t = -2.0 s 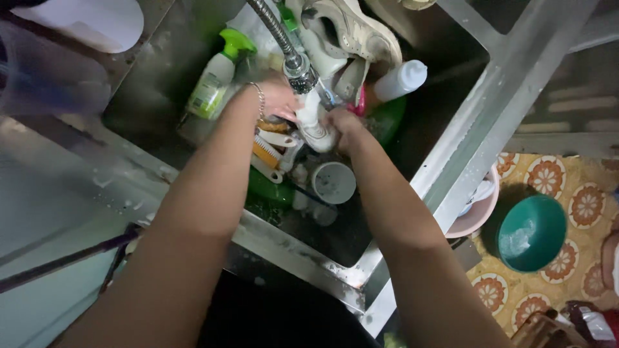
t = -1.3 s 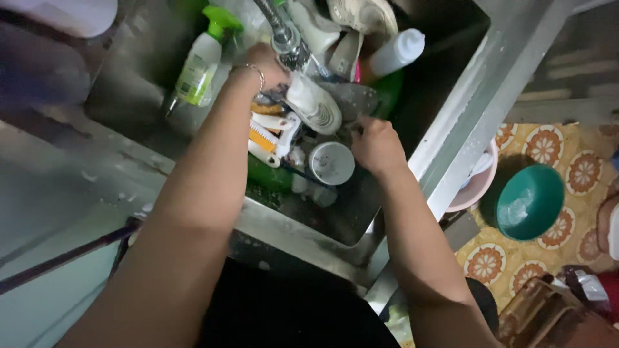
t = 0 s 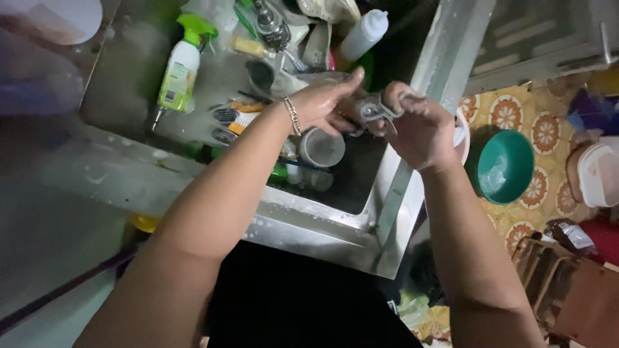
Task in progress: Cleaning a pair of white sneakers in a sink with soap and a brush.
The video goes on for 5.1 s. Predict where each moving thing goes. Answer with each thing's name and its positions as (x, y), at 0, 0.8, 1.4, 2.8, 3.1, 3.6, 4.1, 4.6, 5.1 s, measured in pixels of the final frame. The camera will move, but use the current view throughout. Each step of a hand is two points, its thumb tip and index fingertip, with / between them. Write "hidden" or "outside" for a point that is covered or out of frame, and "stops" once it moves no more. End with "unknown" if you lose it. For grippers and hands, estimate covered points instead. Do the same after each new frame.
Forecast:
gray shoelace: (375, 110) (316, 71) (332, 50) (487, 115) (536, 102) (441, 85) (364, 98) (374, 97) hidden
left hand: (361, 77)/(361, 100) (322, 25)/(312, 58) (283, 1)/outside (326, 57)/(310, 61) (384, 77)/(391, 85) (372, 71)/(386, 88) (307, 54)/(376, 53) (338, 68)/(367, 92) (332, 57)/(366, 49)
right hand: (407, 100)/(395, 110) (304, 144)/(304, 135) (289, 103)/(290, 85) (555, 85)/(537, 77) (617, 43)/(606, 38) (555, 36)/(520, 27) (366, 96)/(361, 75) (402, 77)/(381, 80) (345, 86)/(348, 44)

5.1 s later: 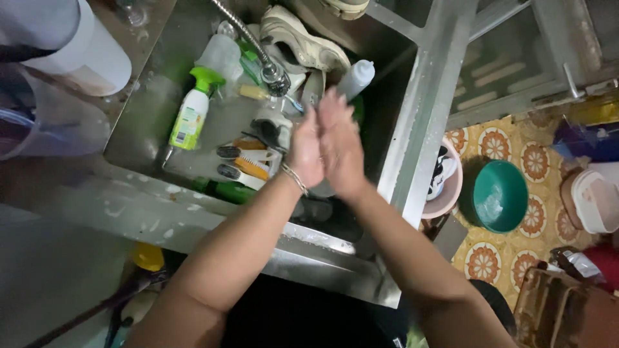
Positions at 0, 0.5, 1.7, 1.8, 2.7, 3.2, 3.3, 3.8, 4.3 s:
gray shoelace: hidden hidden (333, 121) (331, 127) (293, 109) (305, 111) (318, 105) hidden hidden
left hand: (314, 108)/(345, 101) (306, 113)/(337, 101) (325, 114)/(343, 104) (314, 104)/(339, 97) (280, 99)/(286, 98) (286, 92)/(301, 94) (292, 91)/(316, 87) (332, 81)/(350, 67) (323, 74)/(331, 51)
right hand: (325, 132)/(327, 98) (307, 148)/(312, 103) (339, 115)/(333, 84) (347, 116)/(341, 85) (358, 68)/(339, 69) (358, 69)/(338, 72) (363, 67)/(339, 70) (366, 74)/(363, 54) (357, 79)/(333, 66)

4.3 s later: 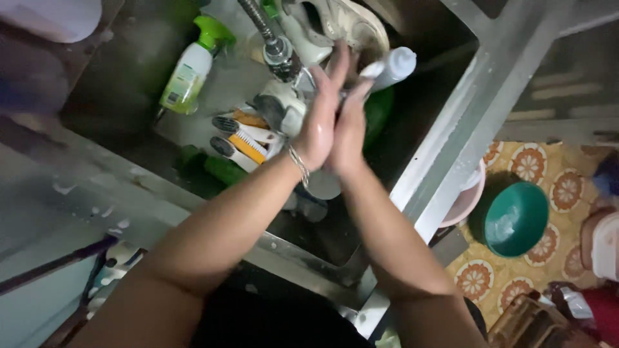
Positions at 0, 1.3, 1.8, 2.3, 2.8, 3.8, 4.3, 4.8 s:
gray shoelace: hidden (357, 76) hidden hidden hidden (329, 97) (334, 86) hidden
flexible chrome faucet: (281, 58) (281, 58) (281, 58) (298, 61) (313, 69) (304, 74) (301, 72) (295, 62)
left hand: (322, 78)/(348, 41) (354, 89)/(349, 31) (344, 79)/(355, 64) (276, 31)/(296, 22) (279, 37)/(317, 21) (249, 31)/(312, 27) (257, 35)/(311, 22) (333, 84)/(330, 64)
right hand: (371, 87)/(351, 55) (398, 70)/(386, 32) (424, 51)/(396, 91) (360, 56)/(343, 48) (320, 83)/(300, 77) (357, 75)/(317, 55) (350, 75)/(317, 66) (365, 75)/(329, 61)

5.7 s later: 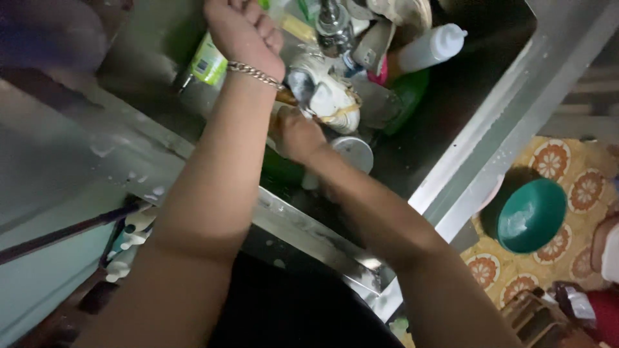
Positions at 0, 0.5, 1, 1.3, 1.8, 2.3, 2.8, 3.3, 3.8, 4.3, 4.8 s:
gray shoelace: hidden outside outside (270, 20) (356, 175) (367, 189) (378, 202) (366, 202) (392, 192) stops
white brush with orange handle: (329, 97) (336, 128) (342, 149) (372, 182) (502, 321) outside outside outside outside outside outside
left hand: outside/(237, 7) outside outside (294, 36)/outside (356, 180)/(362, 170) (381, 209)/(386, 206) (384, 213)/(390, 199) (373, 204)/(382, 194) (377, 176)/(404, 195) (376, 171)/(405, 195) (368, 171)/(401, 203)
right hand: (272, 128)/(281, 117) (269, 110)/(277, 89) (358, 148)/(358, 141) (346, 165)/(334, 154) (433, 183)/(431, 174) (441, 181)/(449, 206) (449, 186)/(454, 205) (445, 193)/(441, 210) (435, 200)/(439, 214) (433, 196)/(439, 210) (441, 192)/(450, 212)

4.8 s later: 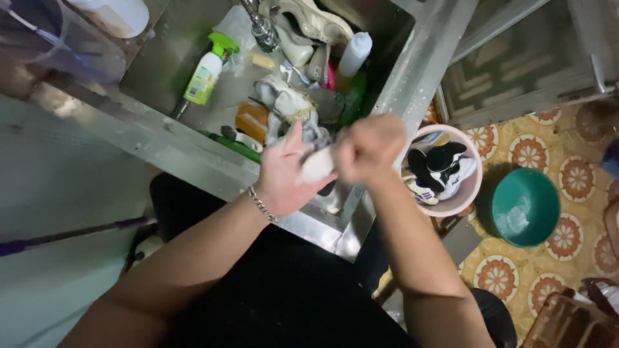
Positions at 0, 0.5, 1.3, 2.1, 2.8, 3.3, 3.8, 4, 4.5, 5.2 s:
gray shoelace: (314, 138) (315, 164) (316, 175) (313, 185) (300, 182) (308, 185) (313, 178) (312, 186) (305, 180) (305, 182)
white brush with orange handle: (324, 162) (347, 140) (344, 148) (341, 159) (313, 191) (331, 165) (348, 151) (336, 166) (324, 190) (342, 159)
left hand: (294, 123)/(324, 142) (295, 131)/(336, 154) (301, 151)/(329, 174) (316, 199)/(336, 185) (318, 197)/(334, 184) (320, 192)/(335, 182) (320, 190)/(336, 182) (324, 191)/(337, 180) (324, 196)/(332, 188) (321, 191)/(332, 177)
right hand: (356, 128)/(368, 143) (361, 128)/(368, 139) (355, 132)/(370, 146) (358, 138)/(368, 153) (349, 145)/(354, 154) (356, 129)/(365, 145) (360, 136)/(364, 147) (350, 145)/(358, 157) (354, 149)/(358, 160) (362, 129)/(370, 142)

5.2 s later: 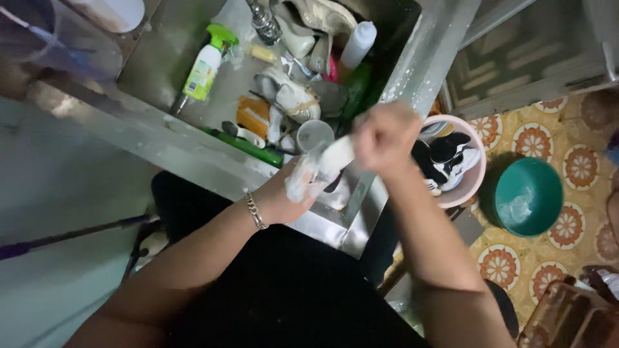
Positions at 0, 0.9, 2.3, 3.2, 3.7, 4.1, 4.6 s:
gray shoelace: (305, 177) (300, 173) (307, 154) (265, 84) hidden hidden hidden
white brush with orange handle: (341, 154) (311, 193) (307, 188) (313, 139) (316, 122) stops
left hand: (321, 186)/(331, 172) (321, 188)/(331, 173) (285, 127)/(316, 138) (239, 67)/(270, 66) (292, 56)/(289, 53) (298, 28)/(295, 42) (307, 78)/(287, 37)
right hand: (361, 123)/(370, 136) (347, 141)/(354, 152) (349, 135)/(349, 148) (312, 112)/(314, 109) (302, 77)/(304, 66) (298, 65)/(303, 52) (297, 28)/(281, 35)

